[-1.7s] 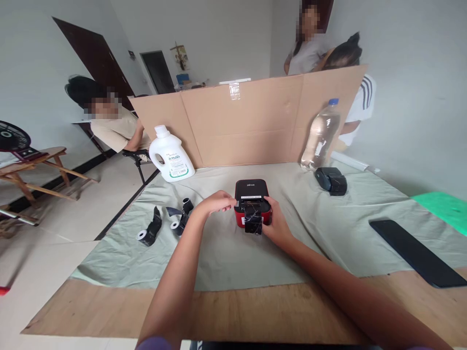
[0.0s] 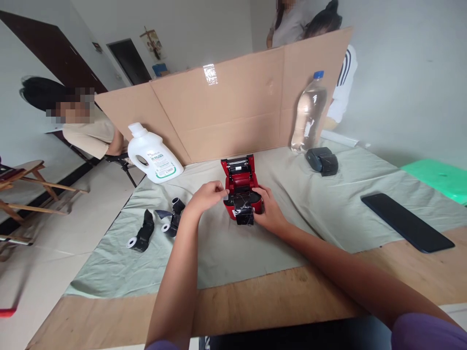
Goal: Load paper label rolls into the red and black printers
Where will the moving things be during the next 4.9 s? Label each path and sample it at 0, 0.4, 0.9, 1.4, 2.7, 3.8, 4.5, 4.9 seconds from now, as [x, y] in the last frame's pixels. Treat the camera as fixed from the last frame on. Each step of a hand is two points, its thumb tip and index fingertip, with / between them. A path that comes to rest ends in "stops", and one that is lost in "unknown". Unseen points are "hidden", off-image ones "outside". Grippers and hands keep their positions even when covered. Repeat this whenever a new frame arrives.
black label roll with white core: [242, 204] [242, 204] [242, 204] [244, 201] [153, 189] [162, 191] stops
left hand: [229, 191]/[223, 195] [236, 184]/[237, 182] [233, 186]/[235, 180] [245, 194]/[248, 191] [156, 186]/[151, 186] [167, 199]/[161, 195] [172, 197]/[168, 197] [174, 190]/[170, 190]

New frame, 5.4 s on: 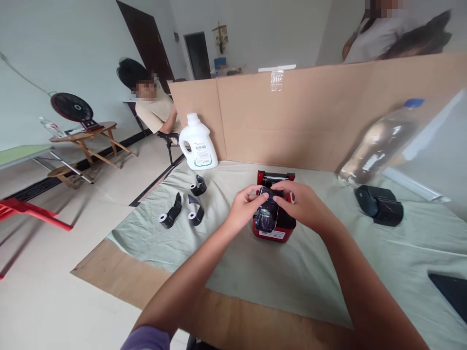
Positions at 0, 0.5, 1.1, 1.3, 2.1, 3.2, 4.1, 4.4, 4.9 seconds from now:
red label printer with black lid: [276, 220] [277, 207] [276, 209] [277, 209] [277, 212] [275, 210] [276, 214] stops
black label roll with white core: [266, 206] [277, 207] [273, 204] [273, 205] [273, 205] hidden hidden hidden hidden
left hand: [271, 196]/[266, 192] [278, 229]/[279, 222] [275, 227]/[276, 214] [273, 225]/[275, 215] [273, 224]/[277, 216] [262, 217]/[268, 209] [260, 217]/[262, 203] [260, 215]/[258, 201] [229, 196]/[230, 192]
right hand: [276, 199]/[270, 194] [283, 203]/[275, 201] [273, 203]/[272, 203] [284, 188]/[288, 198] [294, 187]/[291, 186] [290, 210]/[289, 193] [294, 209]/[289, 197] [297, 220]/[290, 209] [273, 233]/[292, 206]

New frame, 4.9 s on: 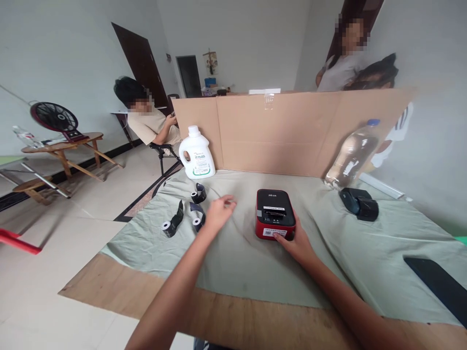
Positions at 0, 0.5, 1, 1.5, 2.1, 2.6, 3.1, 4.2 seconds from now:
red label printer with black lid: [275, 214] [274, 215] [275, 214] [275, 215] [212, 183] [201, 182] stops
small black label printer: [358, 203] [358, 203] [358, 203] [358, 203] [358, 203] [358, 203] [358, 203] [267, 208]
black label roll with white core: [198, 195] [199, 193] [175, 219] [178, 229] [182, 241] stops
left hand: [232, 201]/[232, 197] [203, 199]/[199, 193] [179, 222]/[177, 212] [211, 227]/[200, 212] unknown
right hand: [275, 232]/[289, 206] [277, 233]/[289, 207] [277, 233]/[287, 209] [277, 232]/[290, 207] [213, 194]/[223, 174] [201, 192]/[210, 175] [337, 217]/[340, 217] [260, 213]/[274, 195]

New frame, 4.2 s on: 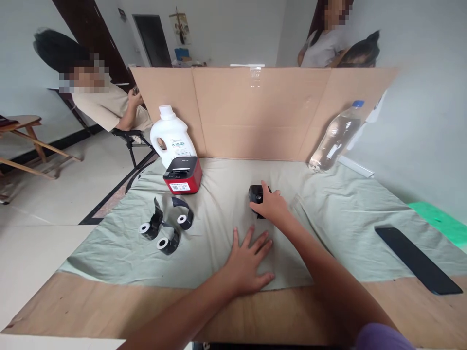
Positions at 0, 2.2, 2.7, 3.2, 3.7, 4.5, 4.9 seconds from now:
left hand: [276, 278]/[274, 242] [249, 201]/[247, 201] [250, 199]/[245, 201] unknown
right hand: [251, 203]/[264, 182] [272, 192]/[270, 185] stops

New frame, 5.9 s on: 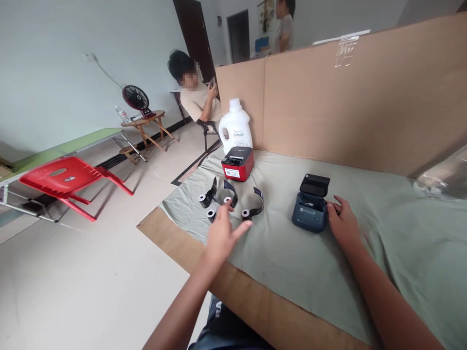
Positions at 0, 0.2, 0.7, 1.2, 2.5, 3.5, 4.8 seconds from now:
black label roll with white core: [207, 198] [206, 197] [204, 192] [230, 184] [308, 208] [310, 212] [309, 222]
left hand: [242, 216]/[231, 202] [206, 199]/[200, 194] [208, 201]/[202, 189] [234, 192]/[223, 171] [312, 228]/[293, 207] [312, 234]/[315, 232] [310, 238]/[315, 238]
right hand: [329, 204]/[332, 194] [329, 203]/[332, 194] [329, 203]/[332, 194] [335, 193]/[334, 184] [319, 196]/[310, 192] [320, 191]/[321, 186] [316, 203]/[316, 195]

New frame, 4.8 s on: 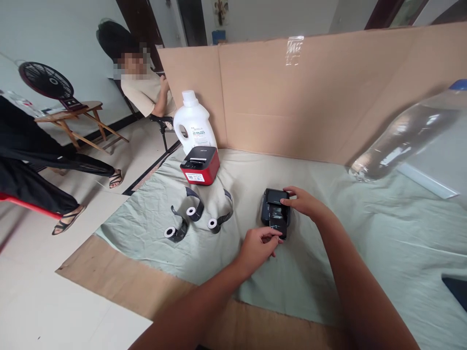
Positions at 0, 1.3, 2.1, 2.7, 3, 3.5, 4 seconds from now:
small black label printer: [275, 211] [279, 209] [279, 213] [274, 212] [273, 215] [298, 211] [400, 202]
left hand: [279, 238]/[283, 236] [270, 200]/[266, 192] [271, 200]/[265, 192] [272, 199]/[270, 197] [273, 205]/[272, 205] [267, 206]/[272, 201] [272, 215]/[275, 215]
right hand: [281, 200]/[281, 192] [286, 206]/[281, 190] [285, 205]/[281, 192] [291, 217]/[289, 203] unknown

